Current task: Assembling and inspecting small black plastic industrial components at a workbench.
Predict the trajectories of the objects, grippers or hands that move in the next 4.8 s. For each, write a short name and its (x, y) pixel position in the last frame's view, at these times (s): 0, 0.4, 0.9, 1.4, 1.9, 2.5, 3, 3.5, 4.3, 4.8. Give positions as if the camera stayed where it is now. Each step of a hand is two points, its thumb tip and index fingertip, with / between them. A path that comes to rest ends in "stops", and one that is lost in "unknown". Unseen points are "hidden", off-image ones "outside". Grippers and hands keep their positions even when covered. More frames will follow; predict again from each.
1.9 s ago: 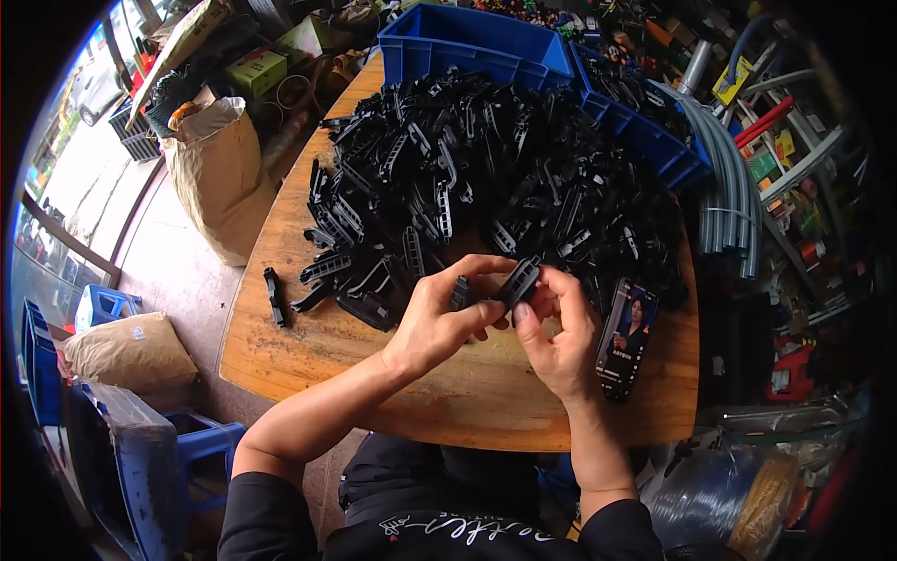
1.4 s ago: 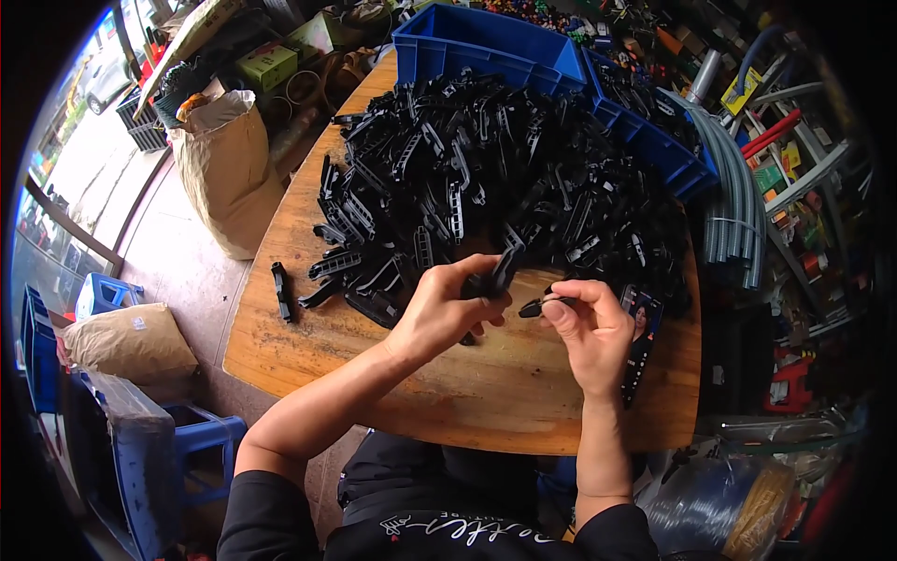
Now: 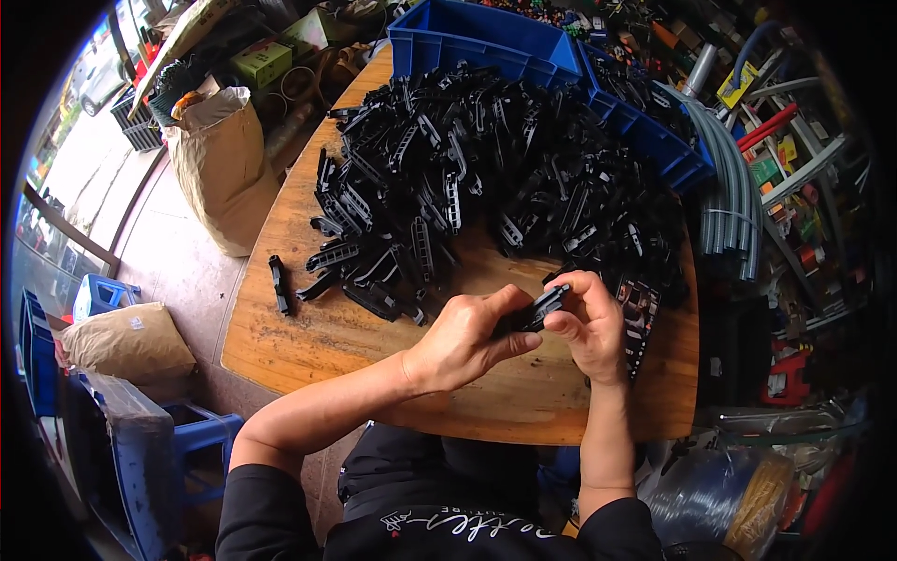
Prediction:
black plastic lever assembly: (537, 310) (549, 294) (646, 148) hidden hidden hidden hidden hidden hidden hidden
black plastic lever assembly: hidden hidden hidden hidden (479, 250) (503, 282) (516, 292) (526, 301) (543, 315) (535, 315)
left hand: (536, 343)/(526, 316) (532, 306)/(529, 271) (433, 247)/(396, 242) (437, 237)/(429, 231) (491, 270)/(500, 257) (498, 300)/(489, 285) (519, 323)/(484, 300) (528, 335)/(496, 311) (546, 351)/(515, 329) (523, 339)/(505, 318)
right hand: (547, 319)/(555, 288) (540, 317)/(557, 282) (660, 120)/(660, 133) (580, 252)/(575, 241) (540, 304)/(537, 288) (537, 310)/(541, 288) (521, 318)/(533, 296) (533, 327)/(531, 279) (545, 338)/(553, 296) (527, 341)/(543, 291)

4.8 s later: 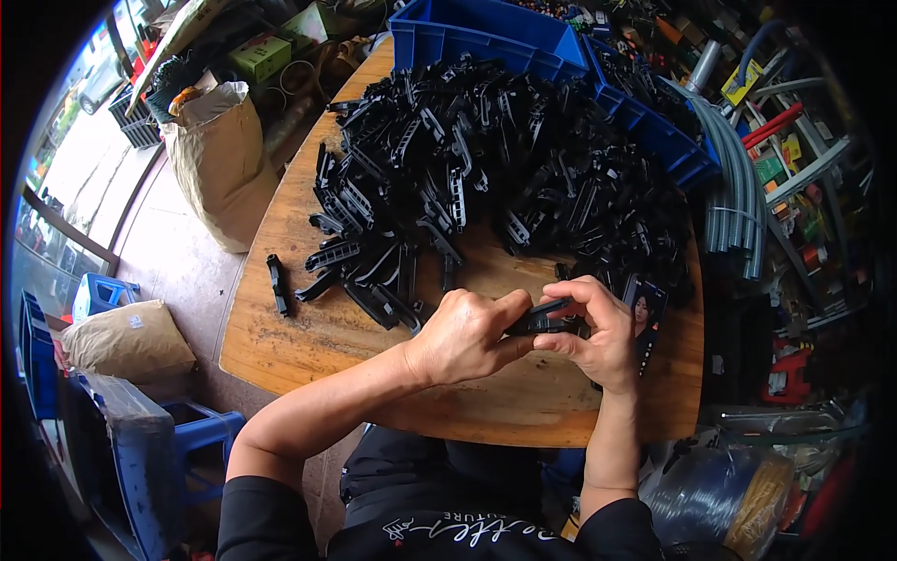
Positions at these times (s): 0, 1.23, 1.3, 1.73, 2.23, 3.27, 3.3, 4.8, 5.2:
black plastic lever assembly: (541, 317) (487, 259) (495, 261) (513, 286) (519, 298) (483, 244) (479, 243) (467, 281) (505, 281)
small black plastic clip: hidden (558, 324) (558, 317) (550, 295) hidden hidden hidden hidden hidden
small black plastic clip: hidden hidden hidden hidden hidden hidden hidden (551, 269) (545, 291)
left hand: (528, 341)/(510, 320) (497, 283)/(499, 266) (505, 286)/(507, 273) (522, 313)/(516, 303) (528, 329)/(515, 301) (504, 273)/(489, 269) (501, 272)/(486, 266) (487, 257)/(487, 246) (513, 309)/(511, 290)
right hand: (534, 344)/(549, 293) (559, 323)/(563, 310) (555, 325)/(559, 311) (544, 302)/(553, 285) (541, 311)/(558, 284) (523, 252)/(509, 211) (503, 242)/(501, 204) (555, 289)/(554, 280) (545, 301)/(550, 282)

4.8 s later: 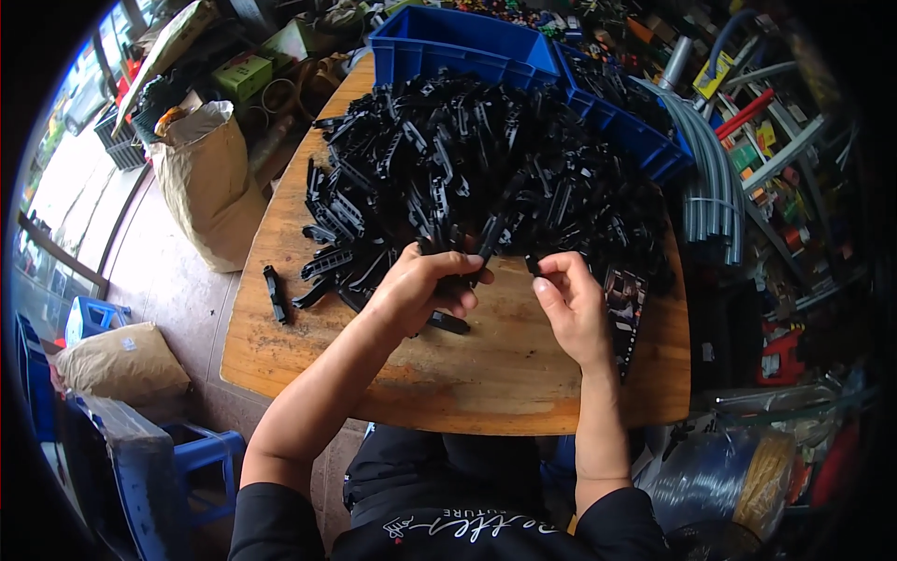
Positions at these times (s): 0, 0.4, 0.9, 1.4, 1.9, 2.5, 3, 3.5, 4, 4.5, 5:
black plastic lever assembly: (455, 280) (492, 279) (500, 290) (506, 297) (500, 303) (512, 300) (506, 294) (652, 171) hidden hidden hidden
small black plastic clip: (534, 265) (530, 284) (535, 293) hidden hidden hidden hidden hidden hidden hidden hidden
black plastic lever assembly: hidden hidden hidden hidden hidden hidden hidden hidden (455, 314) (481, 299) (489, 289)
left hand: (473, 257)/(473, 247) (501, 304)/(497, 287) (511, 312)/(499, 289) (513, 320)/(508, 291) (522, 328)/(500, 306) (522, 338)/(504, 308) (509, 339)/(517, 278) (490, 322)/(496, 257) (431, 331)/(442, 294) (455, 302)/(467, 286) (471, 276)/(478, 257)
right hand: (539, 283)/(538, 275) (530, 294)/(533, 276) (526, 303)/(550, 250) (527, 305)/(535, 273) (523, 291)/(537, 291) (538, 304)/(542, 286) (481, 332)/(508, 260) (674, 148)/(655, 157) (685, 133)/(683, 133) (551, 298)/(562, 288) (549, 309)/(560, 285)

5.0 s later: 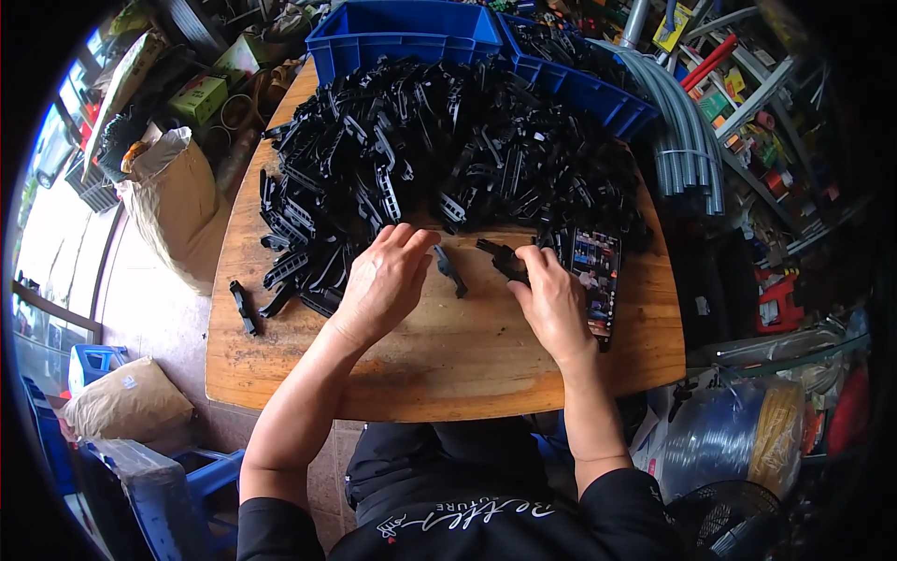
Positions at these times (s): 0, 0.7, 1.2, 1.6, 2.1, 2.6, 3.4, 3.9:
black plastic lever assembly: (448, 271) (447, 249) (475, 275) (483, 274) (491, 287) (496, 302) (359, 226) (436, 271)
small black plastic clip: (512, 271) (480, 291) (488, 281) hidden hidden hidden hidden hidden
small black plastic clip: hidden (493, 250) (493, 250) (493, 250) (493, 250) (493, 250) (500, 271) (481, 286)
left hand: (427, 261)/(432, 240) (419, 261)/(443, 247) (473, 303)/(470, 274) (477, 300)/(464, 284) (486, 312)/(470, 297) (486, 324)/(485, 297) (391, 237)/(390, 216) (462, 296)/(463, 273)
right hand: (517, 282)/(523, 256) (482, 296)/(486, 282) (492, 293)/(493, 269) (493, 292)/(497, 267) (496, 294)/(506, 277) (498, 315)/(506, 296) (511, 265)/(509, 252) (493, 290)/(500, 268)

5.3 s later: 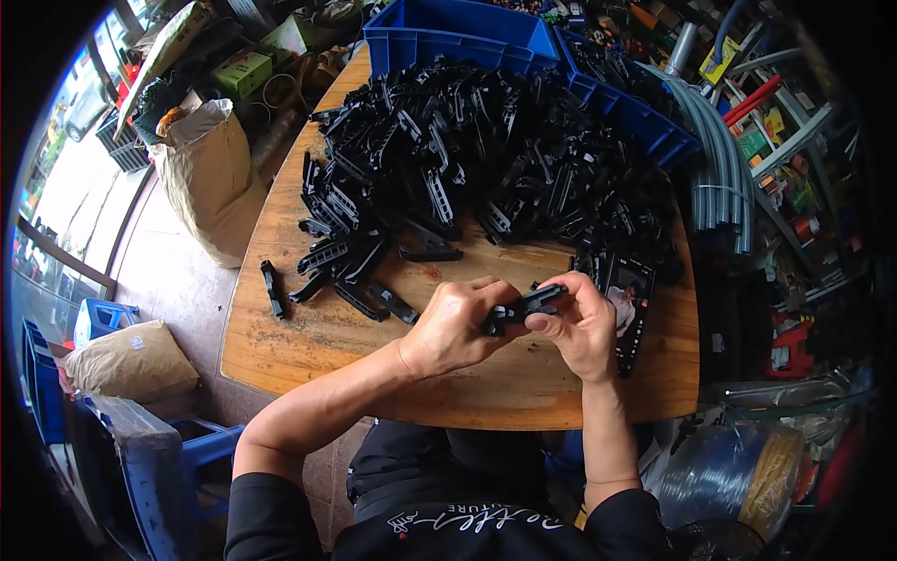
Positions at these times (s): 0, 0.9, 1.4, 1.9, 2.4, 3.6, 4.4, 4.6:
black plastic lever assembly: (516, 310) (524, 299) (495, 280) (467, 261) (478, 262) (505, 289) (510, 298) (516, 293)
small black plastic clip: hidden hidden (525, 298) (519, 311) (547, 288) (537, 298) hidden hidden
left hand: (519, 331)/(513, 304) (507, 315)/(526, 276) (407, 257)/(423, 244) (486, 285)/(492, 277) (496, 291)/(492, 280) (515, 318)/(499, 295) (527, 328)/(505, 311) (530, 331)/(515, 293)
right hand: (525, 322)/(540, 291) (524, 317)/(542, 282) (522, 312)/(532, 289) (522, 298)/(529, 277) (543, 300)/(551, 276) (526, 299)/(563, 245) (529, 309)/(537, 295) (521, 324)/(527, 269)

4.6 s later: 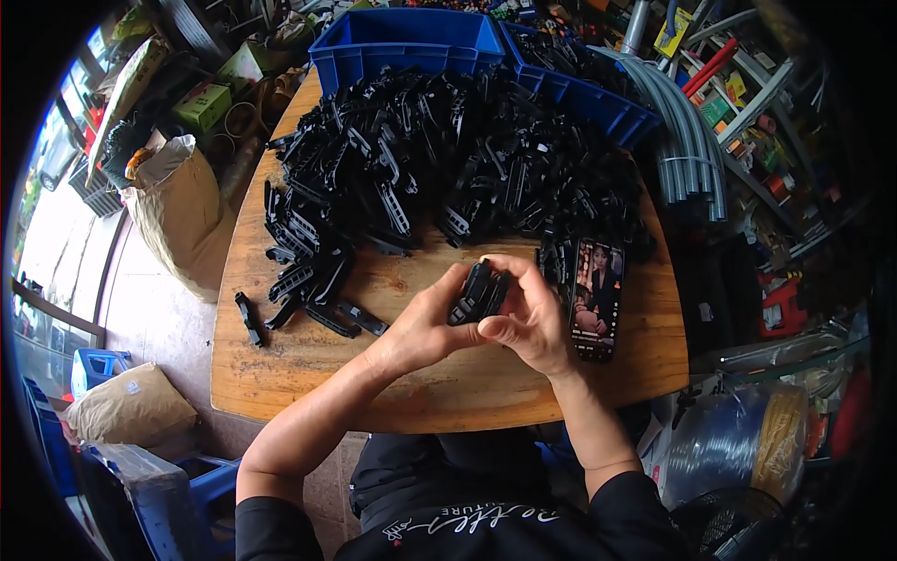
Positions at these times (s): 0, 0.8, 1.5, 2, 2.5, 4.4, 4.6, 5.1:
black plastic lever assembly: (479, 293) (399, 266) (545, 185) hidden hidden hidden hidden hidden
black plastic lever assembly: hidden hidden hidden hidden hidden (462, 260) (472, 264) (482, 272)
left hand: (498, 329)/(480, 293) (417, 251)/(419, 221) (434, 287)/(415, 214) (404, 353)/(404, 290) (422, 254)/(440, 212) (452, 276)/(462, 256) (455, 295)/(465, 268) (482, 306)/(455, 287)
right hand: (484, 324)/(487, 268) (417, 421)/(412, 395) (544, 183)/(539, 155) (621, 80)/(631, 76) (475, 238)/(466, 232) (490, 284)/(490, 266) (491, 288)/(490, 269) (485, 283)/(501, 236)

